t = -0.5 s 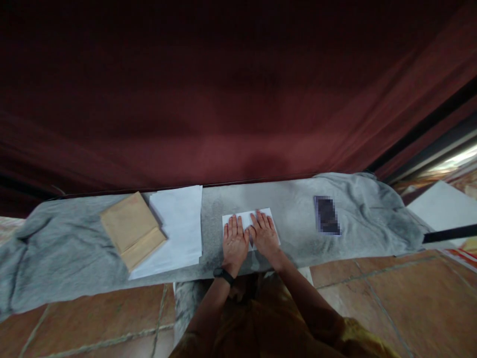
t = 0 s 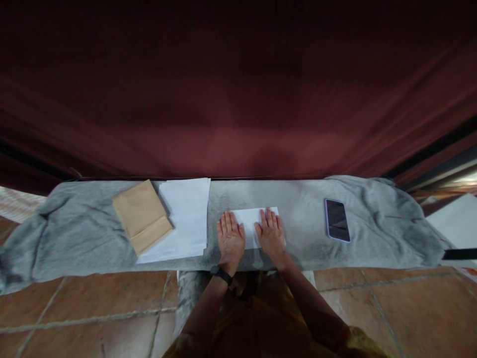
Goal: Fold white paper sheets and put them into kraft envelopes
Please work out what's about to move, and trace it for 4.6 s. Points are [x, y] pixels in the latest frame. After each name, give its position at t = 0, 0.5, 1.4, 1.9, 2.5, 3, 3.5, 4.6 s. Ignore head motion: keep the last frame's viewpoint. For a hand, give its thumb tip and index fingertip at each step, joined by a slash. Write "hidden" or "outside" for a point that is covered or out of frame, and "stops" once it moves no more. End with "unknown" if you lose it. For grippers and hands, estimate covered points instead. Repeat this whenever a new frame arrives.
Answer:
left hand: [241, 227]/[233, 213] [255, 228]/[249, 213] [253, 232]/[251, 218] [260, 245]/[260, 228] [253, 243]/[247, 226] [237, 242]/[233, 226] [255, 249]/[257, 231] [237, 243]/[230, 226]
right hand: [257, 226]/[262, 212] [259, 226]/[261, 212] [260, 232]/[260, 217] [262, 233]/[262, 218] [268, 235]/[272, 220] [278, 238]/[281, 223] [255, 245]/[255, 227] [275, 243]/[281, 227]

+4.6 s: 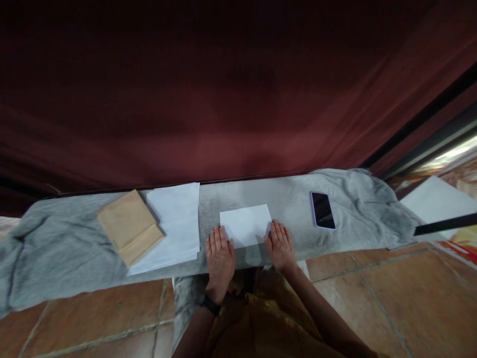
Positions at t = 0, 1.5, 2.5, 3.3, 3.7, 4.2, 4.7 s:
left hand: [229, 243]/[222, 227] [229, 227]/[218, 216] [236, 228]/[230, 214] [229, 235]/[220, 220] [243, 254]/[244, 235] [229, 253]/[223, 236] [242, 226]/[242, 212]
right hand: [267, 238]/[271, 223] [263, 219]/[270, 208] [253, 223]/[256, 210] [271, 230]/[276, 215] [247, 252]/[247, 235] [266, 246]/[272, 228] [247, 222]/[245, 212]

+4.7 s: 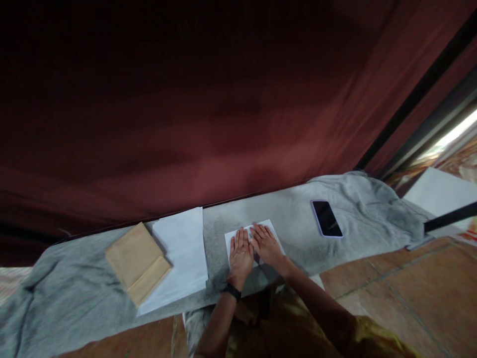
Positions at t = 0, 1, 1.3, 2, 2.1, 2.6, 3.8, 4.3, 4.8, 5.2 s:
right hand: [253, 241]/[250, 230] [258, 236]/[261, 223] [260, 236]/[260, 225] [253, 271]/[246, 250] [254, 254]/[249, 240] [272, 247]/[271, 239] [255, 253]/[248, 245] [252, 245]/[248, 234] [259, 251]/[252, 240] [261, 244]/[260, 231]

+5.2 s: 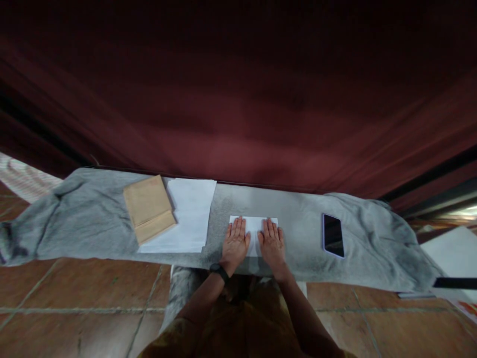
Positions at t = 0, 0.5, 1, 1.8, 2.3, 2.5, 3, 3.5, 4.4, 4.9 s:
left hand: [247, 235]/[244, 221] [237, 235]/[231, 221] [253, 254]/[255, 236] [235, 252]/[230, 236] [251, 241]/[253, 224] [250, 237]/[253, 221] [254, 236]/[252, 221] [254, 236]/[252, 221] [249, 235]/[244, 220] [258, 235]/[254, 220]
right hand: [261, 234]/[264, 222] [271, 238]/[278, 225] [252, 250]/[253, 233] [272, 253]/[279, 237] [257, 237]/[256, 223] [253, 233]/[252, 221] [260, 230]/[263, 218] [270, 234]/[277, 221] stops

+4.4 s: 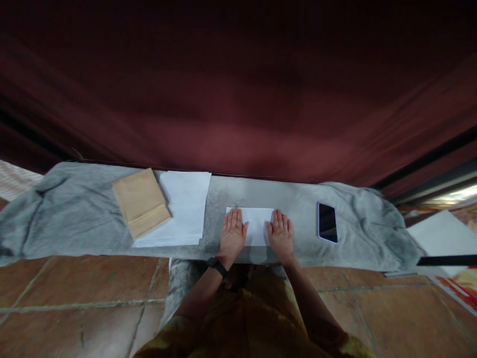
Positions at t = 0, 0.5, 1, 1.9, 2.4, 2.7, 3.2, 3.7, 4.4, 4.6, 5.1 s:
left hand: [246, 226]/[241, 212] [254, 225]/[251, 211] [249, 224]/[246, 210] [246, 228]/[242, 213] [239, 235]/[235, 219] [234, 237]/[232, 221] [248, 256]/[250, 237] [240, 255]/[236, 235] [259, 230]/[256, 215] [248, 226]/[244, 211] [246, 226]/[246, 213]
right hand: [269, 225]/[275, 213] [269, 224]/[275, 212] [264, 222]/[269, 211] [259, 226]/[262, 213] [270, 230]/[274, 217] [276, 233]/[280, 219] [256, 252]/[258, 234] [271, 251]/[276, 235] [270, 251]/[275, 235] [271, 250]/[276, 234] [250, 224]/[253, 211]

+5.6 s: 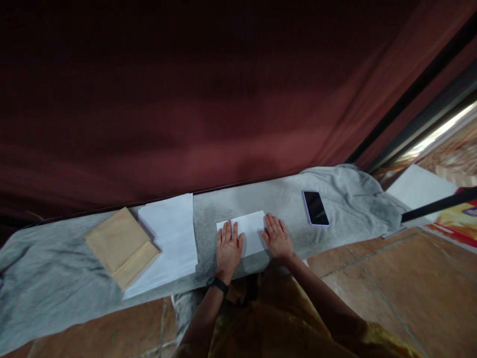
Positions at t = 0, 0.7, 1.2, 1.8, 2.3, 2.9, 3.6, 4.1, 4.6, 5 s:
left hand: [241, 237]/[237, 224] [241, 236]/[238, 225] [241, 236]/[239, 225] [241, 236]/[237, 224] [239, 238]/[238, 227] [240, 238]/[239, 226] [238, 235]/[231, 220] [238, 236]/[232, 221] [247, 249]/[241, 232] [246, 244]/[241, 230]
right hand: [263, 232]/[265, 217] [262, 231]/[265, 217] [263, 230]/[266, 216] [263, 230]/[266, 217] [262, 231]/[265, 217] [256, 225]/[260, 210] [247, 225]/[250, 212] [260, 225]/[262, 210] [261, 238]/[262, 223] [265, 236]/[265, 220]

